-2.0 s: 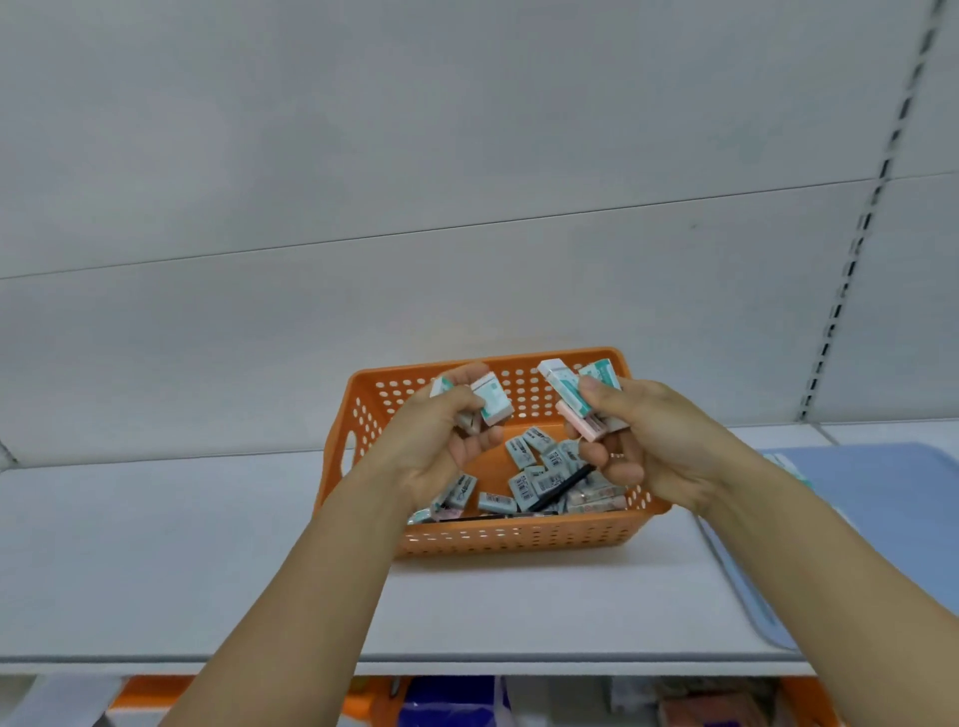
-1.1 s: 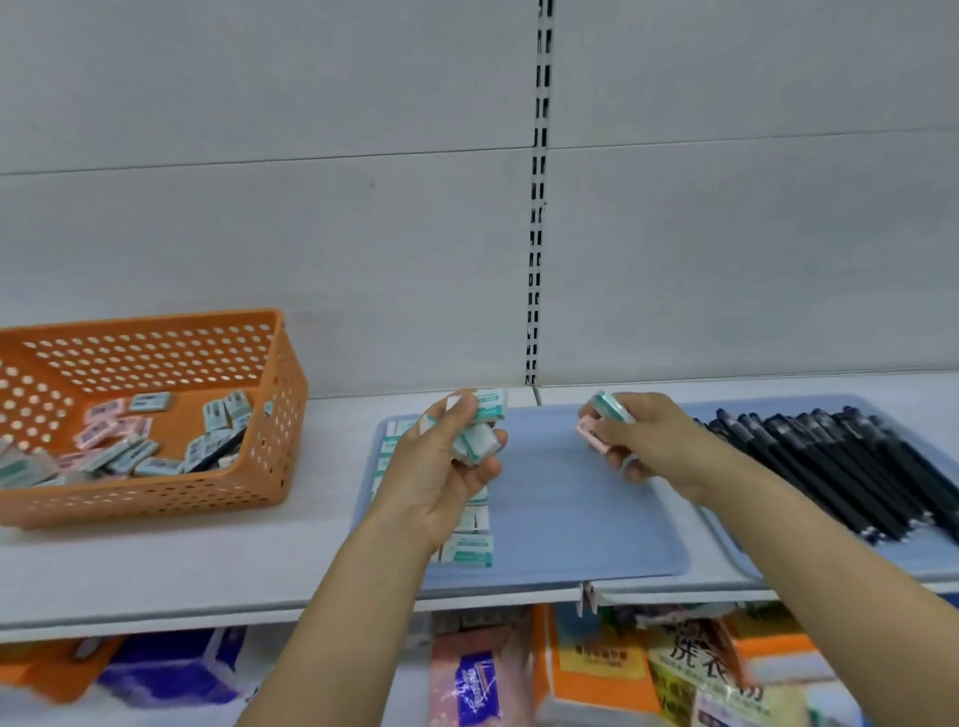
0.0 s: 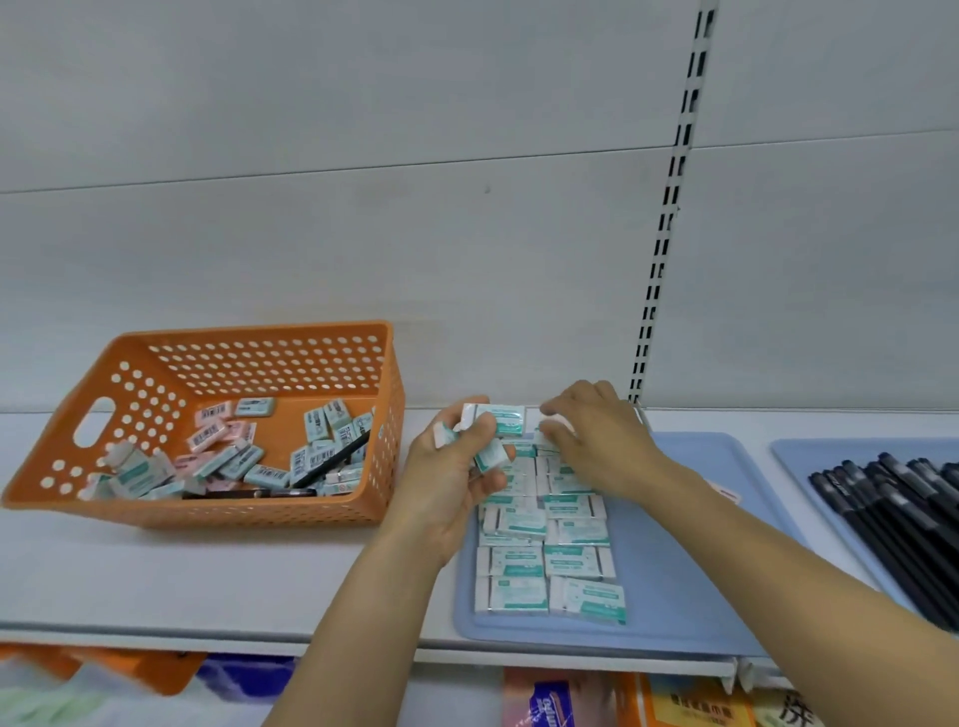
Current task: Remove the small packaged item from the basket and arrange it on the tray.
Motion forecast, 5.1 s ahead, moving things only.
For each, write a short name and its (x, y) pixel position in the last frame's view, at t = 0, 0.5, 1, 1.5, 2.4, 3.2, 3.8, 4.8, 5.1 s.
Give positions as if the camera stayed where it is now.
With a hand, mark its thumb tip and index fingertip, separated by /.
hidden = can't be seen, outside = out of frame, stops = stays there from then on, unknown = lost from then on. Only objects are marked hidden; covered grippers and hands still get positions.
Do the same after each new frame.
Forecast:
bunch of green-and-white packaged erasers: (482, 435) (454, 445) (478, 445) (507, 456) (515, 459) hidden hidden hidden hidden
small pink eraser: (725, 493) (725, 493) (725, 493) (725, 493) (693, 488) hidden hidden hidden hidden
few small blue barcode erasers: hidden hidden hidden hidden hidden hidden (395, 438) (489, 362) (688, 454)
green-and-white packaged eraser: hidden hidden hidden hidden hidden hidden hidden (313, 381) (549, 424)
bunch of small pink erasers: hidden hidden hidden hidden hidden hidden (212, 442) (276, 387) (522, 428)
left hand: (494, 417)/(496, 402) (464, 439)/(459, 404) (485, 411)/(497, 403) (497, 473)/(493, 435) (499, 443)/(508, 432) (165, 418)/(180, 387) (235, 464)/(247, 430) (326, 377)/(338, 355) (559, 425)/(569, 408)
right hand: (543, 417)/(542, 413) (510, 424)/(506, 421) (492, 449)/(488, 425) (571, 469)/(558, 458) (706, 481)/(689, 465) (233, 453)/(227, 423) (276, 470)/(276, 418) (372, 375)/(370, 380) (665, 468)/(683, 481)

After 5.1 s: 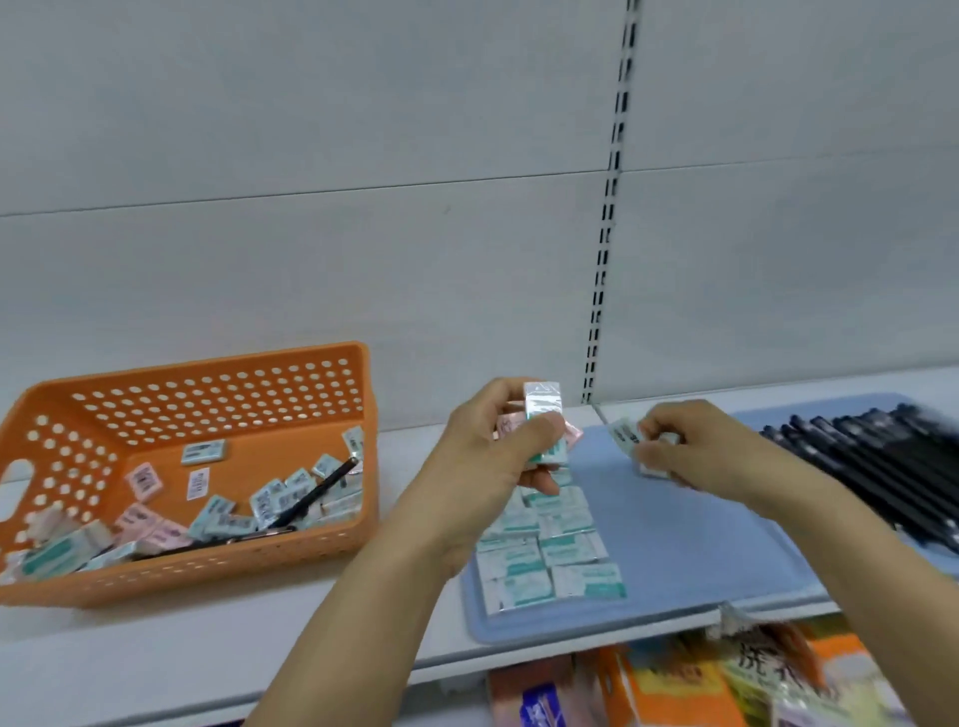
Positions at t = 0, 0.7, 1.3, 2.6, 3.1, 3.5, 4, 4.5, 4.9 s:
few small blue barcode erasers: (635, 442) (651, 459) (663, 473) (663, 473) hidden hidden hidden hidden hidden
green-and-white packaged eraser: (545, 420) (622, 464) (735, 467) (482, 459) hidden hidden hidden hidden hidden
bunch of small pink erasers: (520, 427) (674, 459) (698, 497) (653, 478) stops
bunch of black pens: (225, 543) (225, 543) (225, 543) (225, 543) (225, 543) (188, 548) (176, 513) (125, 421) (87, 394)
black pen: (312, 495) (312, 495) (312, 495) (312, 495) (312, 495) (304, 502) (297, 500) (184, 364) (127, 380)
left hand: (556, 419)/(561, 403) (592, 413)/(656, 435) (674, 516)/(664, 450) (513, 511)/(516, 483) (230, 538)/(232, 537) (205, 557)/(215, 547) (206, 515)/(214, 530) (139, 392)/(177, 386) (101, 367)/(117, 351)
right hand: (636, 450)/(655, 459) (618, 471)/(626, 447) (732, 472)/(739, 483) (483, 460)/(473, 461) (315, 468)/(315, 475) (315, 478)/(323, 478) (299, 471)/(318, 470) (195, 394)/(214, 422) (118, 454)/(138, 471)

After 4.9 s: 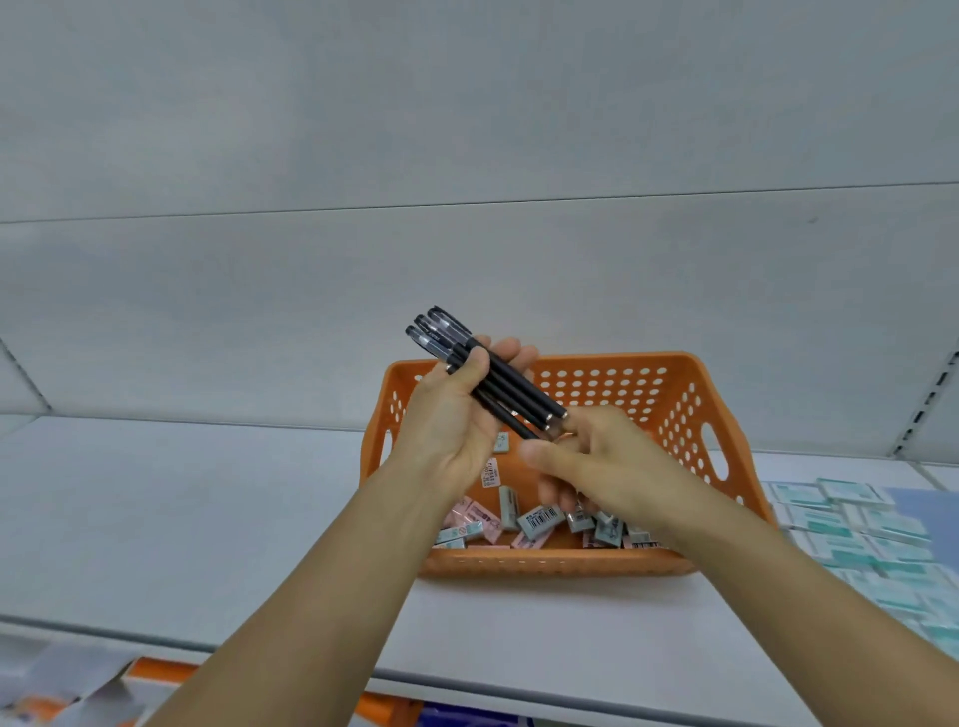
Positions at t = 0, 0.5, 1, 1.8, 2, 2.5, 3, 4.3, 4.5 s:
bunch of black pens: (487, 375) (511, 372) (440, 374) (440, 381) (449, 392) (471, 388) (950, 466) outside outside
black pen: hidden (558, 546) (609, 548) (566, 479) (558, 390) (501, 386) (832, 443) hidden hidden
black pen: hidden hidden (653, 550) (659, 500) (634, 470) (673, 471) (791, 443) hidden hidden
left hand: (483, 350)/(496, 337) (525, 372)/(543, 369) (486, 347)/(472, 378) (479, 350)/(469, 376) (469, 351)/(479, 380) (473, 335)/(497, 348) (815, 390)/(830, 387) outside outside
right hand: (513, 436)/(523, 455) (525, 400)/(545, 360) (523, 549)/(565, 559) (568, 512)/(584, 532) (563, 413)/(558, 446) (597, 399)/(598, 437) (809, 347)/(793, 316) outside outside

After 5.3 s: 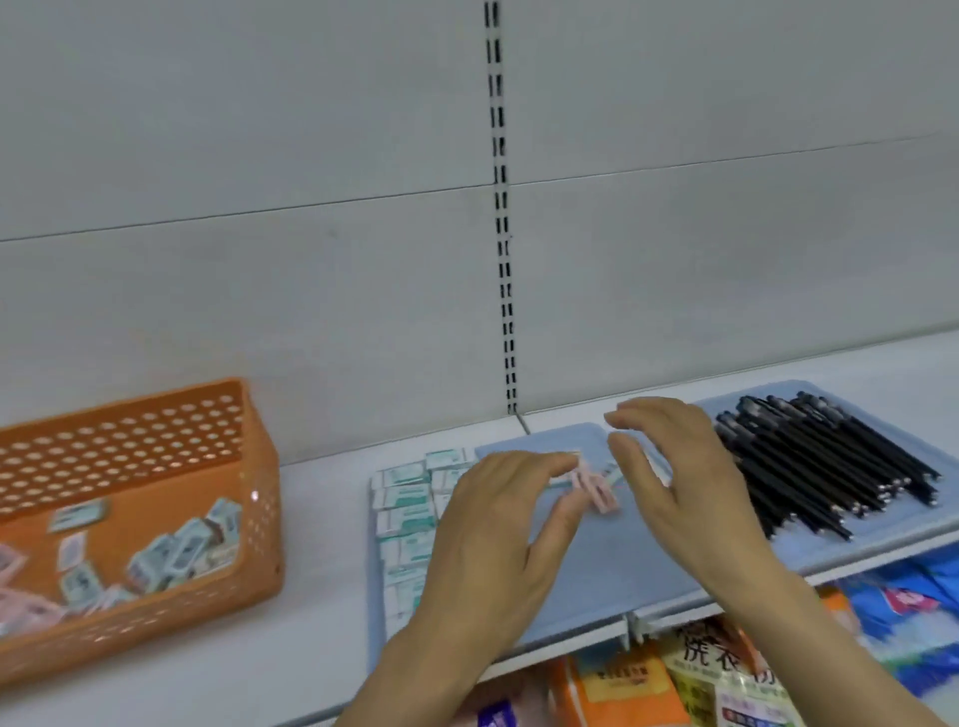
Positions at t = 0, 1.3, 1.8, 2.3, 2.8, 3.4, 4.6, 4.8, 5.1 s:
bunch of small blue barcode erasers: hidden (92, 581) (62, 557) (69, 423) (138, 407) (437, 400) hidden hidden (578, 504)
pair of green-and-white packaged erasers: hidden hidden hidden (223, 550) (246, 527) (356, 446) (427, 507) (396, 505) (412, 519)
left hand: (586, 488)/(585, 460) outside outside (200, 572)/(236, 512) (246, 533)/(229, 520) (346, 449)/(372, 441) (414, 514)/(438, 488) (376, 508)/(387, 468) (395, 536)/(412, 502)
right hand: (619, 442)/(610, 425) (139, 603)/(102, 561) (90, 573)/(79, 550) (130, 421)/(108, 406) (192, 421)/(178, 394) (456, 409)/(453, 393) (489, 498)/(506, 523) (482, 496)/(503, 517) (473, 494)/(461, 483)

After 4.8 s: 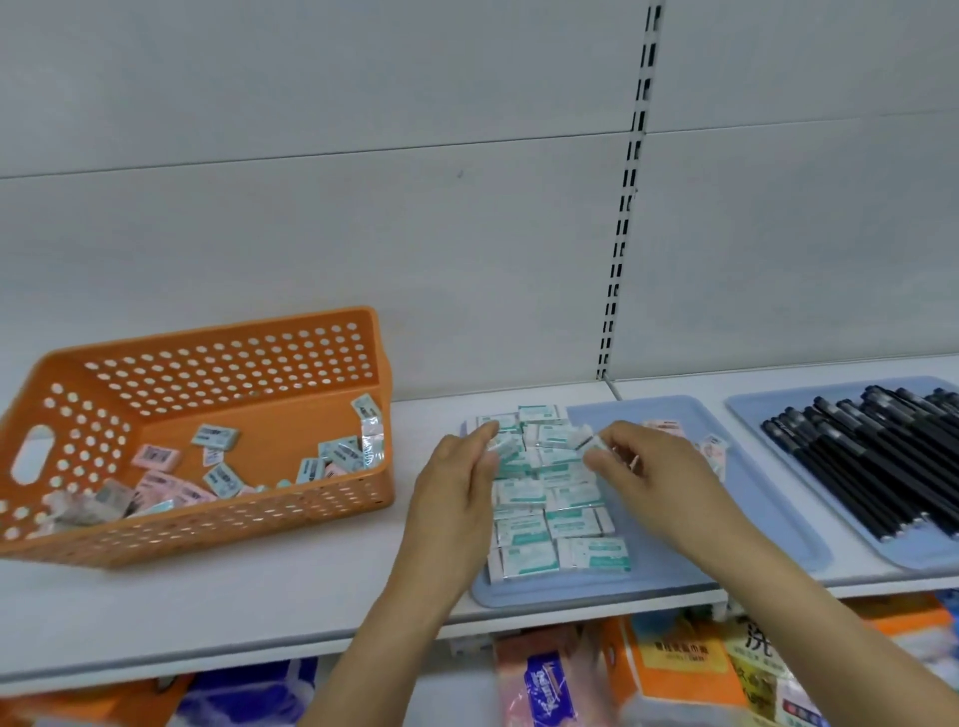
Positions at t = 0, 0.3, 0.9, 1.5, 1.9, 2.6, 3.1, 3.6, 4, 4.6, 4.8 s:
pair of green-and-white packaged erasers: (503, 447) (512, 465) (507, 480) (518, 499) (518, 499) hidden hidden hidden hidden hidden hidden
small blue barcode eraser: hidden hidden hidden hidden hidden hidden (233, 467) (228, 434) (168, 386) (169, 398) (165, 394)
bunch of small blue barcode erasers: hidden hidden hidden hidden hidden (282, 456) (296, 471) (305, 478) (302, 474) (263, 482) (253, 482)
left hand: (489, 446)/(498, 411) (499, 476)/(514, 448) (506, 492)/(508, 465) (520, 502)/(543, 463) (524, 521)/(519, 447) (230, 383)/(233, 336) (245, 500)/(279, 438) (233, 426)/(240, 426) (173, 364)/(201, 361) (170, 372)/(202, 374) (164, 369)/(199, 370)
right hand: (589, 450)/(608, 473) (574, 449)/(559, 437) (540, 476)/(538, 479) (649, 473)/(632, 434) (609, 460)/(605, 422) (410, 399)/(391, 393) (311, 490)/(298, 451) (340, 476)/(332, 461) (315, 501)/(300, 467) (273, 503)/(265, 496) (248, 508)/(265, 501)

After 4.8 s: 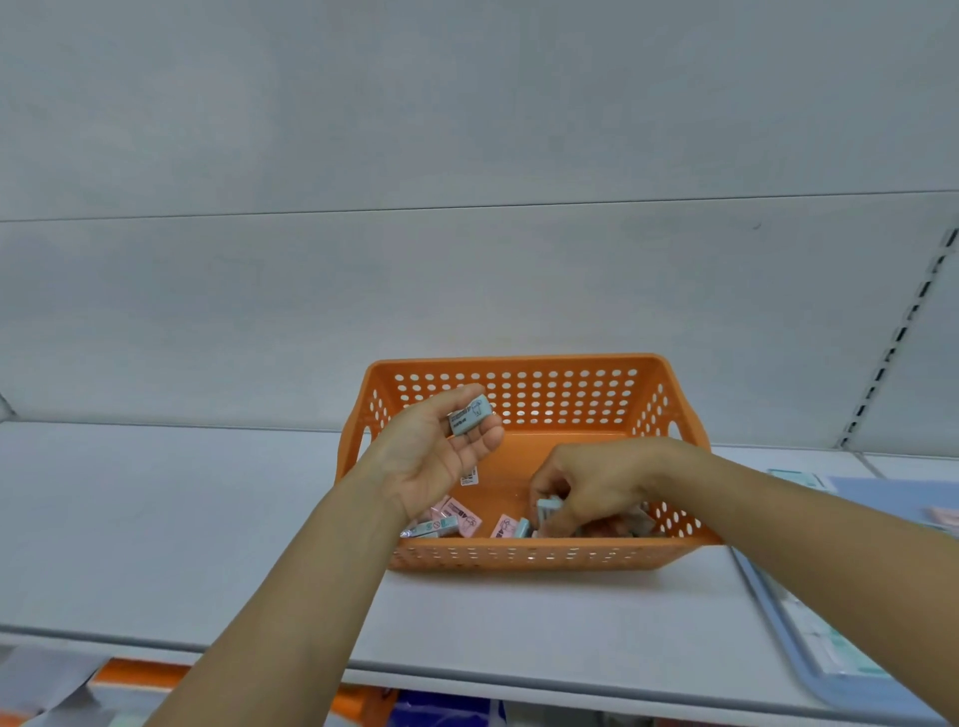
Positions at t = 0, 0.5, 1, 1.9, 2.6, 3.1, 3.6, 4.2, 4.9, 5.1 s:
small blue barcode eraser: (469, 414) (470, 411) (703, 410) outside hidden hidden hidden hidden hidden hidden
bunch of small blue barcode erasers: (550, 513) (551, 492) (806, 441) outside outside hidden hidden hidden hidden hidden
bunch of green-and-white packaged erasers: hidden hidden (387, 508) (387, 508) (387, 508) (387, 508) (386, 503) (401, 511) (547, 428) (576, 420)
green-and-white packaged eraser: hidden hidden (434, 524) (434, 524) (434, 524) (434, 524) hidden hidden (478, 530) (476, 517)
left hand: (484, 391)/(488, 393) (487, 385)/(490, 390) (721, 384)/(725, 377) outside outside (381, 430)/(345, 397) (360, 424)/(376, 412) (361, 420)/(372, 405) (469, 527)/(482, 515) (476, 501)/(482, 501)
right hand: (535, 537)/(543, 532) (557, 499)/(543, 485) (801, 456)/(786, 439) outside outside (610, 475)/(600, 470) (366, 533)/(388, 501) (401, 530)/(389, 487) (530, 455)/(522, 407) (556, 448)/(548, 400)

